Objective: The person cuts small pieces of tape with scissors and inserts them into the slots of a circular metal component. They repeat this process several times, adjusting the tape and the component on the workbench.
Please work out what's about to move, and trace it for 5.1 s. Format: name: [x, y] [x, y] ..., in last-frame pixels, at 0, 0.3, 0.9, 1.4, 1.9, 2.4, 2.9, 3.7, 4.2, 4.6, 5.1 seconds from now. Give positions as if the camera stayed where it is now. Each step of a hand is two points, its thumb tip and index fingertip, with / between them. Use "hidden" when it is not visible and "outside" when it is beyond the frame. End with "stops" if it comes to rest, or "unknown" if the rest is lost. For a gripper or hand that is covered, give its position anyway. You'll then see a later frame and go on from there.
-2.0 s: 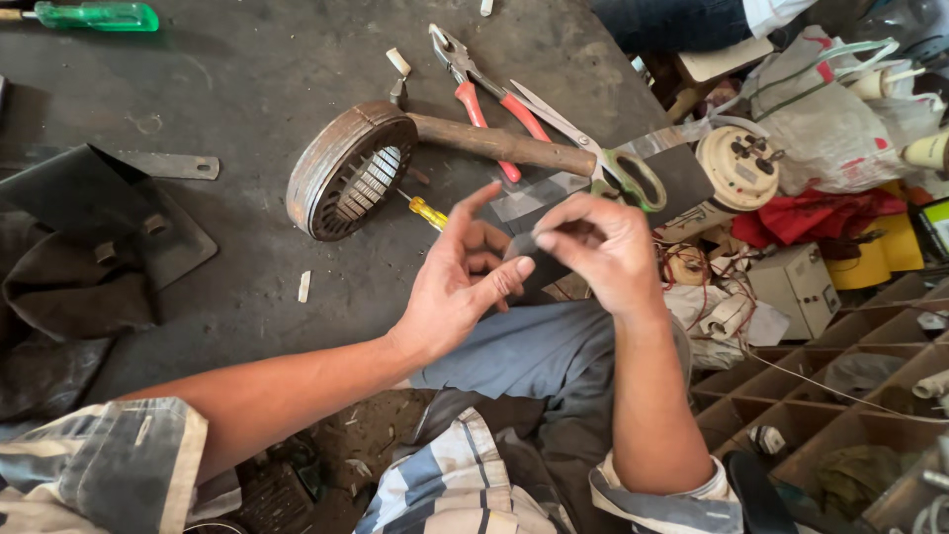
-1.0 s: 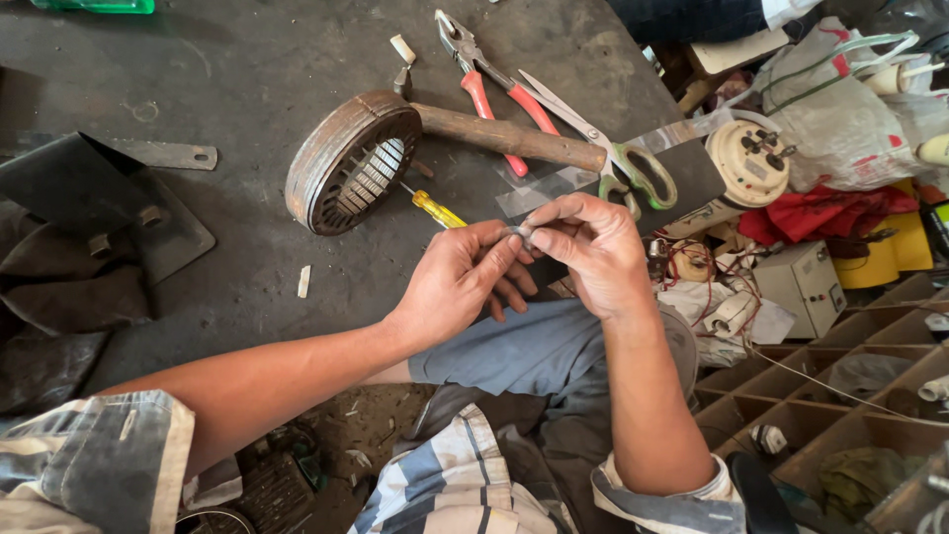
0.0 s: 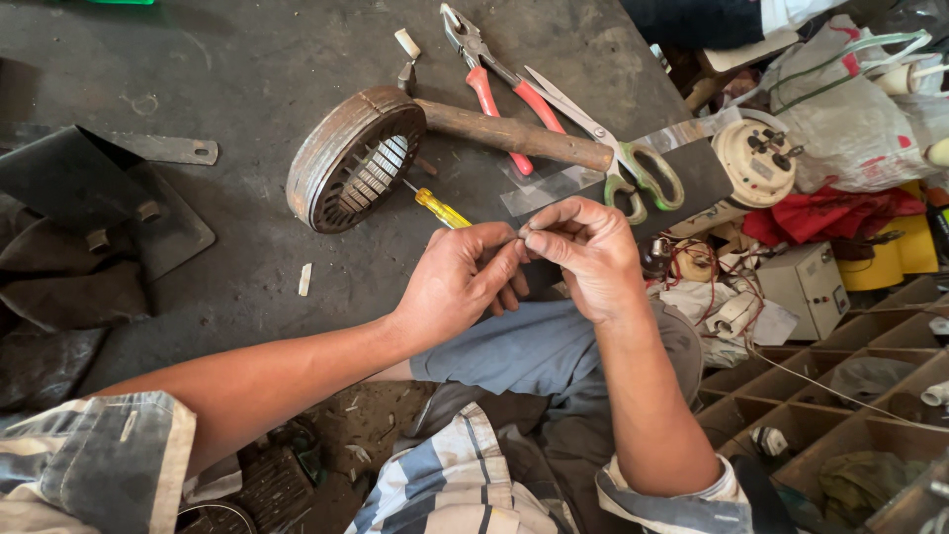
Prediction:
small translucent tape piece: [520, 234] [520, 234] [523, 227] [523, 225] [524, 223] [522, 218] [521, 215] [528, 221] stops
left hand: [523, 248]/[524, 267] [522, 246]/[523, 267] [521, 235]/[522, 262] [525, 235]/[523, 265] [523, 237]/[523, 265] [522, 232]/[524, 263] [517, 227]/[522, 262] [525, 236]/[526, 266] stops
right hand: [536, 237]/[539, 226] [534, 236]/[541, 223] [539, 237]/[542, 203] [542, 233]/[545, 198] [535, 232]/[541, 193] [534, 236]/[541, 190] [532, 241]/[537, 189] [541, 229]/[549, 187] stops

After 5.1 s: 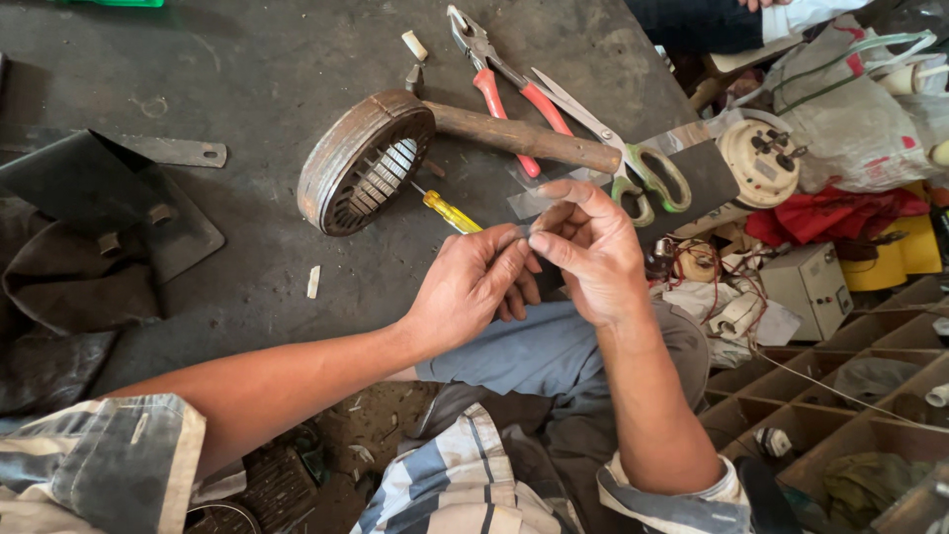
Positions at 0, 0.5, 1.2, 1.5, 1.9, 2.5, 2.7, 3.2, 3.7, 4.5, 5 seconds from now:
left hand: [526, 243]/[528, 274] [523, 236]/[528, 273] [521, 232]/[527, 271] [523, 236]/[526, 274] [536, 268]/[532, 293] [522, 241]/[526, 209] [516, 241]/[514, 175] [509, 234]/[510, 164] stops
right hand: [536, 242]/[547, 192] [537, 248]/[543, 192] [537, 253]/[540, 197] [541, 248]/[543, 193] [536, 254]/[535, 225] [542, 233]/[534, 216] [530, 234]/[533, 219] [524, 234]/[527, 218] [522, 238]/[531, 221] [525, 234]/[535, 208] [521, 237]/[533, 207]

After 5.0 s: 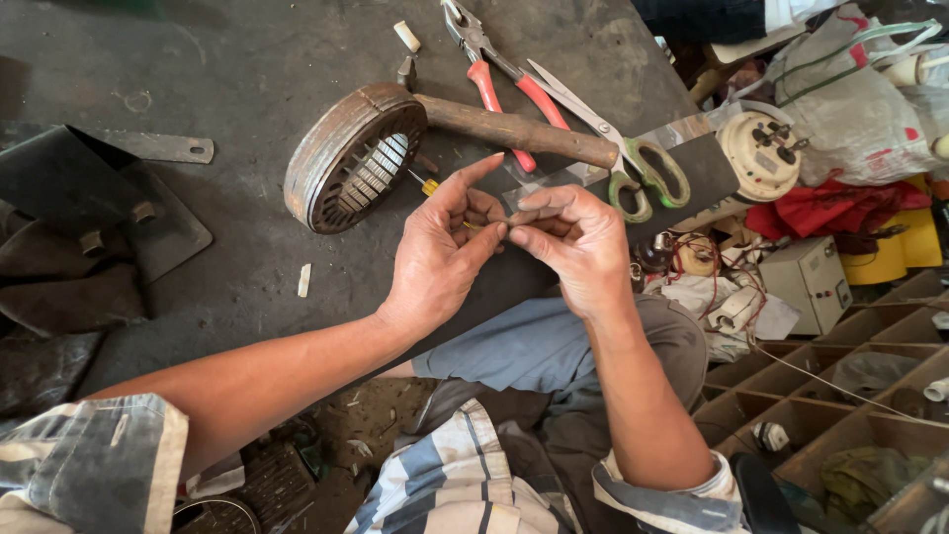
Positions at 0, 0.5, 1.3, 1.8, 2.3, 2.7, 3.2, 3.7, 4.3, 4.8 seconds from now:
small translucent tape piece: [512, 211] [516, 206] [512, 206] [511, 206] [513, 206] [519, 203] [495, 222] [456, 238] [449, 249] [449, 249]
left hand: [504, 234]/[499, 160] [508, 237]/[507, 162] [506, 230]/[500, 158] [505, 222]/[498, 156] [503, 222]/[497, 155] [514, 238]/[491, 141] [459, 347]/[500, 277] [448, 329]/[475, 272] [439, 339]/[468, 282] [429, 352]/[463, 289]
right hand: [517, 235]/[528, 205] [520, 230]/[534, 197] [515, 233]/[525, 188] [514, 236]/[525, 184] [516, 233]/[522, 183] [534, 208]/[528, 190] [505, 226]/[495, 212] [475, 239]/[470, 220] [486, 235]/[476, 205] [478, 216]/[473, 195]

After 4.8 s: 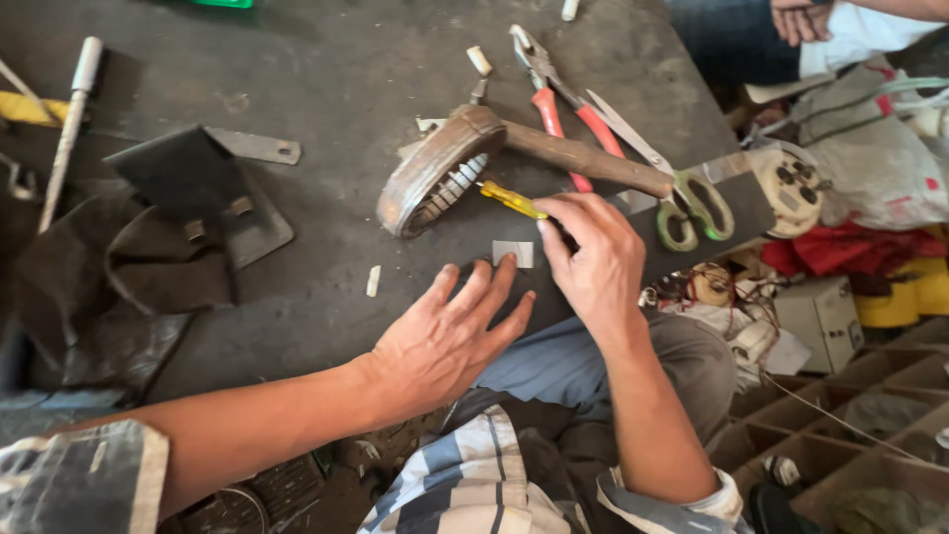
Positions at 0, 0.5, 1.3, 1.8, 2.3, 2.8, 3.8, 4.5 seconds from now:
green-handled scissors: [672, 175] [672, 175] [672, 175] [674, 176] [675, 173] [680, 170] [688, 166] [700, 181]
wooden-handled hammer: [566, 153] [566, 153] [564, 175] stops
right hand: [543, 222]/[542, 202] [545, 223]/[546, 202] [623, 227]/[636, 191] [663, 202]/[681, 177] [667, 240]/[707, 176] [614, 156]/[623, 119] [695, 205]/[729, 150] [692, 258]/[741, 163]

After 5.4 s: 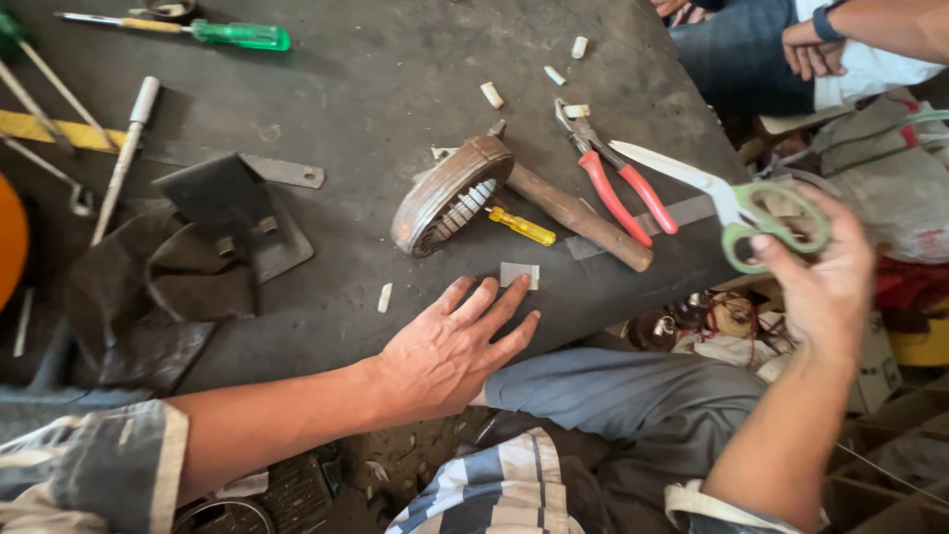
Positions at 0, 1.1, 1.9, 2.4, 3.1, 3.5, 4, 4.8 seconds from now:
green-handled scissors: [724, 194] [708, 449] [596, 483] [635, 355] [595, 322] [620, 322] [593, 318] [600, 309]
right hand: [754, 240]/[794, 193] [742, 433]/[767, 407] [591, 459]/[581, 424] [608, 354]/[662, 278] [559, 311]/[611, 236] [587, 319]/[638, 246] [555, 306]/[608, 230] [558, 304]/[602, 225]

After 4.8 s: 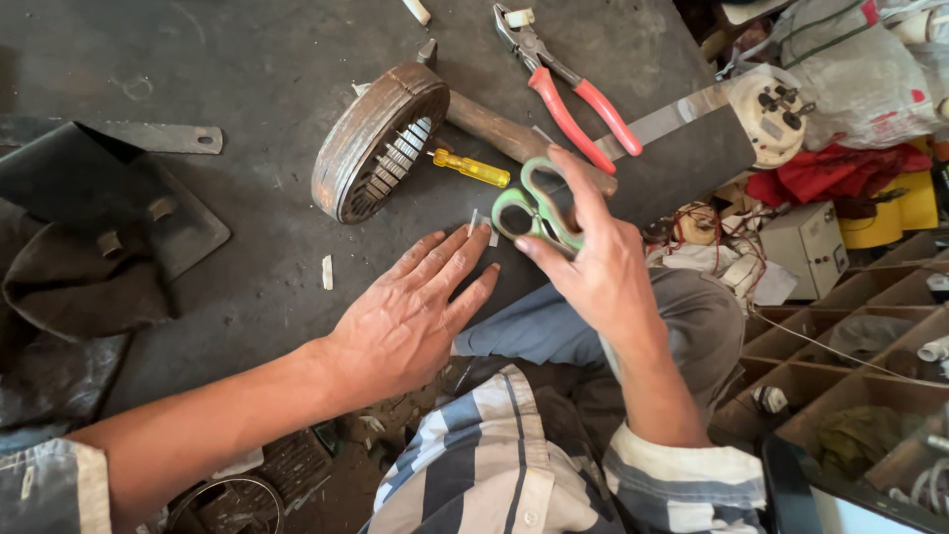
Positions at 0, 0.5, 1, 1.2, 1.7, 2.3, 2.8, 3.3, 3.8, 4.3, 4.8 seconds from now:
green-handled scissors: [566, 243] [559, 248] [550, 260] [556, 245] [559, 252] [560, 254] [565, 243] [565, 259] [564, 238] [566, 231] [546, 205]
right hand: [523, 244]/[560, 150] [517, 248]/[565, 158] [508, 256]/[556, 166] [513, 238]/[563, 149] [512, 248]/[555, 155] [511, 256]/[552, 159] [513, 249]/[550, 152] [517, 266]/[546, 168] [515, 241]/[550, 146] [512, 233]/[544, 137] [512, 219]/[530, 100]

